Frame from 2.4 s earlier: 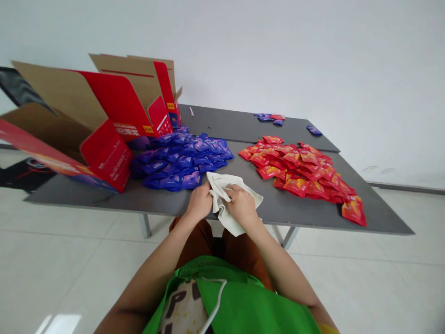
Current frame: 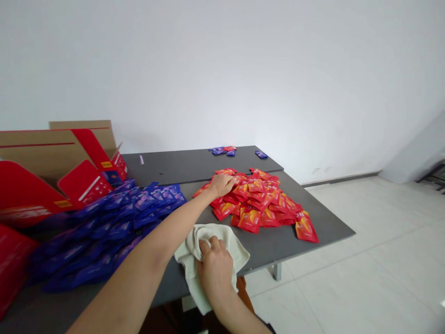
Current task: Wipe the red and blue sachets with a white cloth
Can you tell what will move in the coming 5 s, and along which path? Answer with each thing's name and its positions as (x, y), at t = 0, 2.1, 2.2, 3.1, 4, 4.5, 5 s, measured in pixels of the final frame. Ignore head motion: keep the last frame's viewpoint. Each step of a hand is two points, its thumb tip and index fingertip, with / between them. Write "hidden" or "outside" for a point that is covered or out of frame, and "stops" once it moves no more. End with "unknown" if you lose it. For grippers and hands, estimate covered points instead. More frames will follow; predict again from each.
white cloth: (209, 257) hidden (214, 232) (175, 268) (180, 256) (191, 244) (184, 257)
blue sachet: (218, 151) (211, 151) (212, 155) hidden (164, 285) (167, 278) (166, 264)
left hand: (236, 179)/(234, 185) (208, 154)/(208, 155) (201, 152)/(201, 153) (177, 312)/(172, 299) (158, 311)/(168, 298) (165, 305)/(170, 304) unknown

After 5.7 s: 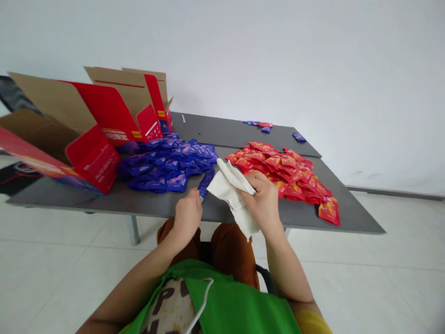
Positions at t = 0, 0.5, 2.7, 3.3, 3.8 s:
white cloth: (234, 193) (216, 203) (227, 202) stops
blue sachet: (206, 183) hidden hidden (164, 157) hidden
right hand: (238, 185)/(234, 181) (209, 197)/(209, 192) (224, 199)/(221, 195) (224, 198)/(220, 190) (223, 199)/(220, 191)

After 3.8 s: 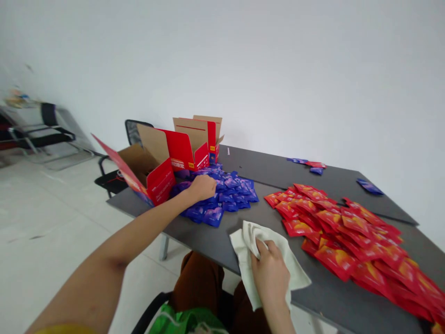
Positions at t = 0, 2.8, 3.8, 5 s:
white cloth: (264, 257) hidden (252, 252) (245, 243)
blue sachet: (316, 171) hidden (240, 257) (235, 245)

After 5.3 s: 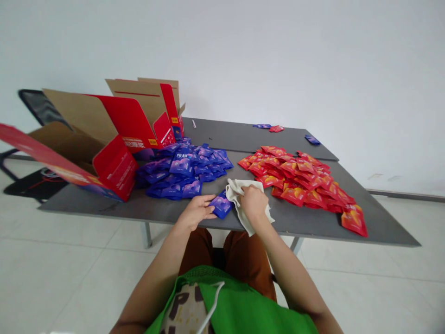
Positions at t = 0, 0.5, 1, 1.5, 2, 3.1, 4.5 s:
white cloth: (245, 201) (258, 193) (231, 207) (228, 202) (237, 193) (251, 211) (252, 214)
blue sachet: (220, 206) (223, 193) (221, 186) (221, 192) (220, 199) (223, 196) hidden
left hand: (221, 209)/(221, 198) (220, 203)/(221, 198) (227, 221)/(224, 223) (224, 216)/(222, 224) (225, 215)/(222, 222) (218, 209)/(214, 204) unknown
right hand: (242, 194)/(242, 194) (262, 183)/(257, 179) (225, 203)/(223, 199) (228, 195)/(223, 190) (234, 187)/(232, 181) (246, 204)/(246, 199) (252, 208)/(247, 206)

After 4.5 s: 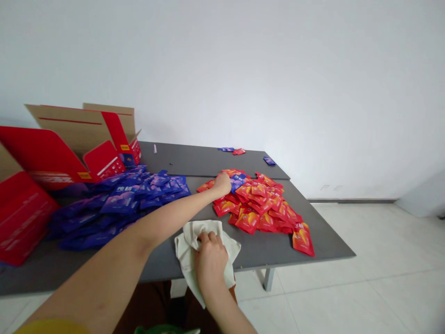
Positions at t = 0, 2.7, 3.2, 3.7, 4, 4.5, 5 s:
white cloth: (204, 250) hidden hidden (193, 215) (191, 232) (196, 237) (174, 205)
blue sachet: (269, 161) (269, 161) (253, 161) (246, 153) (225, 140) (193, 207) (174, 240)

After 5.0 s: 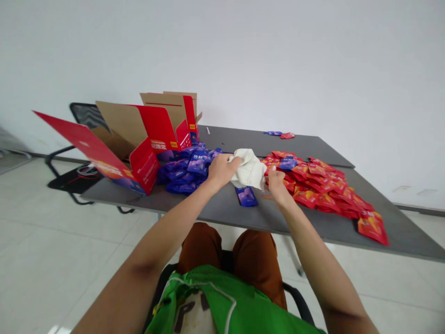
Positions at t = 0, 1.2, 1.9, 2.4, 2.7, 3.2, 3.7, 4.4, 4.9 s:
white cloth: (247, 169) (241, 189) (250, 196) (256, 186) (276, 197) (243, 205) (243, 201) (258, 202) (253, 203)
blue sachet: (246, 196) (251, 204) (240, 182) (239, 188) (241, 182) (239, 195) (237, 208) (236, 197) (209, 174)
left hand: (239, 160)/(232, 171) (243, 214)/(245, 203) (245, 211)/(245, 206) (254, 206)/(243, 197) (250, 196)/(244, 194) (233, 199)/(237, 200) (231, 195)/(236, 197) (230, 191)/(227, 200) (200, 168)/(199, 179)
right hand: (270, 170)/(266, 171) (240, 186)/(243, 179) (246, 194)/(245, 189) (256, 175)/(258, 173) (276, 183)/(275, 180) (242, 197)/(240, 192) (243, 196)/(245, 192) (260, 192)/(260, 190) (251, 195)/(253, 192)

